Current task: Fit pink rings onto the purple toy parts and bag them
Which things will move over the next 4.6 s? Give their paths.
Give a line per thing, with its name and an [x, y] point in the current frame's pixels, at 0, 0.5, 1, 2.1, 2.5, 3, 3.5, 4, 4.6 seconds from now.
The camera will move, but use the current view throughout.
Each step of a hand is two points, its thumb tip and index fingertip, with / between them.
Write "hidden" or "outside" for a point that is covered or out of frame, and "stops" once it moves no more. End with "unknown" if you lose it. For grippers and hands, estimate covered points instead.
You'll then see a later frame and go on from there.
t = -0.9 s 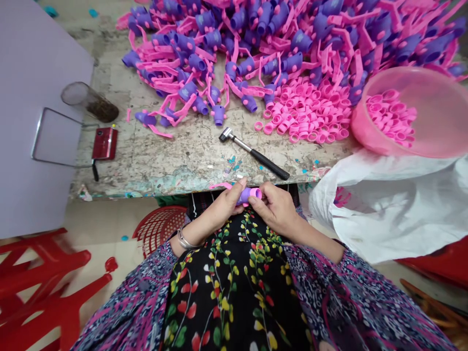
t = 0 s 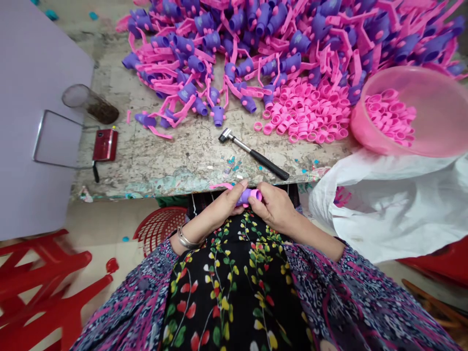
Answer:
purple toy part with pink legs and ring: [246, 196] [243, 194] [243, 198] [243, 194] [244, 194] [245, 188] [247, 190] [248, 197] [231, 180]
left hand: [248, 180]/[243, 198] [246, 177]/[243, 199] [247, 180]/[243, 204] [243, 176]/[242, 198] [245, 176]/[242, 198] [256, 180]/[249, 193] [256, 181]/[250, 184] [247, 180]/[248, 188] [226, 161]/[230, 180]
right hand: [248, 198]/[258, 202] [248, 199]/[247, 192] [247, 202]/[246, 197] [276, 170]/[255, 176] [272, 169]/[254, 179] [276, 147]/[247, 160] [265, 157]/[240, 167] [258, 157]/[234, 169] [269, 170]/[270, 161]

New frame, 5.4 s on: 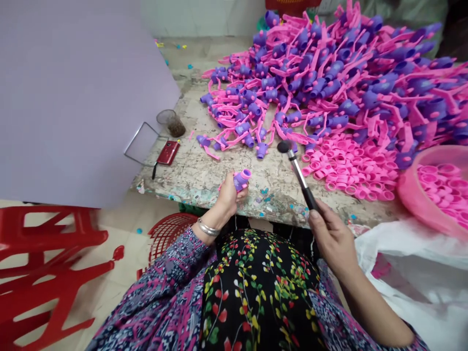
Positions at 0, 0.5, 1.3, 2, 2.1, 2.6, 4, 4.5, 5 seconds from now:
purple toy part with pink legs and ring: [241, 179] [243, 177] [246, 176] [255, 186] [257, 188] [275, 204] hidden hidden hidden
small hammer with black handle: [304, 187] [283, 198] [299, 190] [289, 188] stops
left hand: [234, 171]/[242, 187] [236, 171]/[244, 182] [242, 169]/[247, 181] [250, 175]/[256, 192] [252, 176]/[258, 193] [272, 190]/[277, 208] [273, 212]/[272, 218] [254, 186]/[254, 187] [263, 152]/[267, 143]
right hand: [308, 213]/[305, 198] [299, 218]/[295, 201] [302, 219]/[301, 198] [298, 205]/[299, 193] [299, 206]/[299, 193] [278, 217]/[282, 199] [338, 220]/[332, 216] [299, 206]/[300, 196] [298, 206]/[299, 195]

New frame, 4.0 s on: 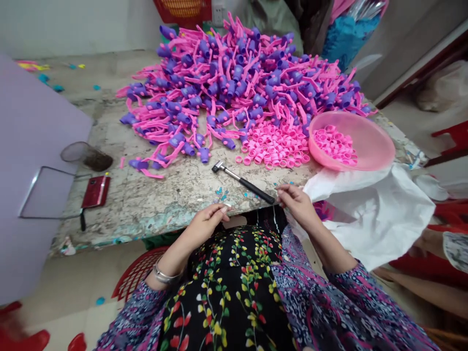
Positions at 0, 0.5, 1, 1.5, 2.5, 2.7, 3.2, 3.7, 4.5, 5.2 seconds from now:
purple toy part with pink legs: [204, 154] [204, 154] [205, 150] [207, 167] [232, 202] [230, 199] [234, 201] [229, 209] [225, 209] [230, 214]
pink ring: hidden hidden hidden hidden hidden hidden hidden hidden [248, 191] [249, 202]
left hand: [226, 208]/[230, 213] [203, 191]/[206, 192] [206, 156]/[207, 147] [209, 163]/[204, 154] [228, 200]/[223, 190] [221, 196]/[217, 185] [229, 203]/[241, 204] [220, 194]/[232, 214] [216, 193]/[240, 205] [225, 202]/[235, 221]
right hand: [277, 191]/[275, 190] [251, 192]/[250, 183] [251, 192]/[249, 183] [251, 192]/[249, 183] [239, 213]/[225, 207] [239, 208]/[229, 199] [235, 208]/[234, 197] [234, 211]/[228, 201] [252, 191]/[252, 188] [253, 205]/[246, 195]

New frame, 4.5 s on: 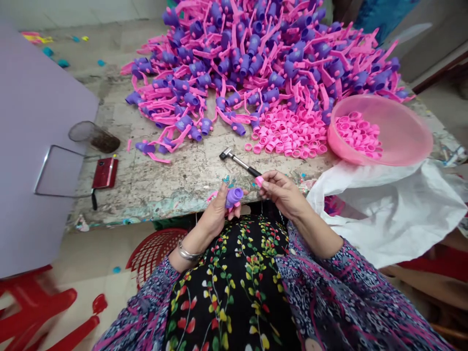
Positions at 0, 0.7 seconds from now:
pink ring: [259, 180] [260, 193]
left hand: [225, 181]/[248, 195] [234, 191]/[243, 211]
right hand: [263, 181]/[263, 178] [265, 196]/[257, 185]

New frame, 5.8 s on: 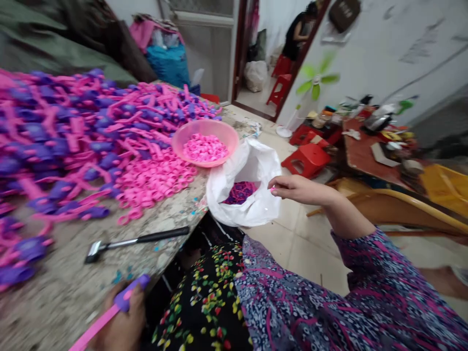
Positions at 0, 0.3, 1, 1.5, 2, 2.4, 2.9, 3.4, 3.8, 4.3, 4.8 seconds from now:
purple toy part with pink legs: [129, 294] [131, 295] [128, 305] [138, 293] [138, 295] [138, 294] [135, 297] [141, 295] [138, 297] [132, 303] [133, 304]
pink ring: [274, 190] [217, 218] [138, 279] [143, 274] [142, 281] [141, 283] [142, 283] [141, 287] [138, 289] [133, 295] [137, 292]
left hand: [137, 284]/[139, 277] [134, 287]/[130, 281] [108, 301]/[146, 314] [121, 291]/[150, 317] [125, 293]/[149, 323] [126, 291]/[147, 322] [127, 289]/[144, 319] [135, 289]/[148, 305] [137, 288]/[143, 296] [119, 294]/[148, 309] [120, 291]/[146, 315]
right hand: [270, 193]/[268, 193] [217, 222]/[215, 215] [140, 279]/[137, 272] [145, 274]/[142, 267] [144, 280]/[140, 274] [143, 284]/[139, 275] [144, 287]/[140, 279] [142, 292]/[138, 283] [135, 297]/[136, 286] [129, 312]/[125, 298] [134, 307]/[120, 298]

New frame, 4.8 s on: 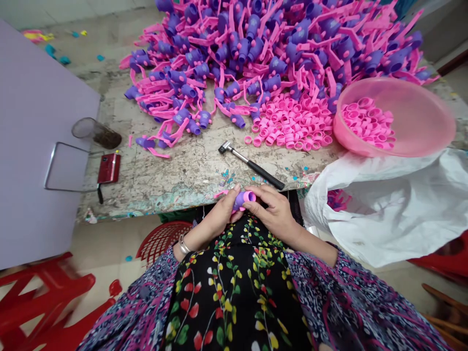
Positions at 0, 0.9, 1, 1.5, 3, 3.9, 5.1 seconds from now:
purple toy part with pink legs: [241, 200] [242, 202] [242, 202] [241, 202] [245, 202] [248, 211] [251, 205]
pink ring: [250, 197] [250, 200] [251, 200] [249, 199] [256, 203] [258, 214] [260, 205]
right hand: [245, 204]/[240, 190] [246, 205]/[238, 195] [247, 205]/[238, 195] [264, 192]/[248, 187] [256, 161]/[229, 178] [252, 181]/[235, 185] [259, 167]/[240, 188]

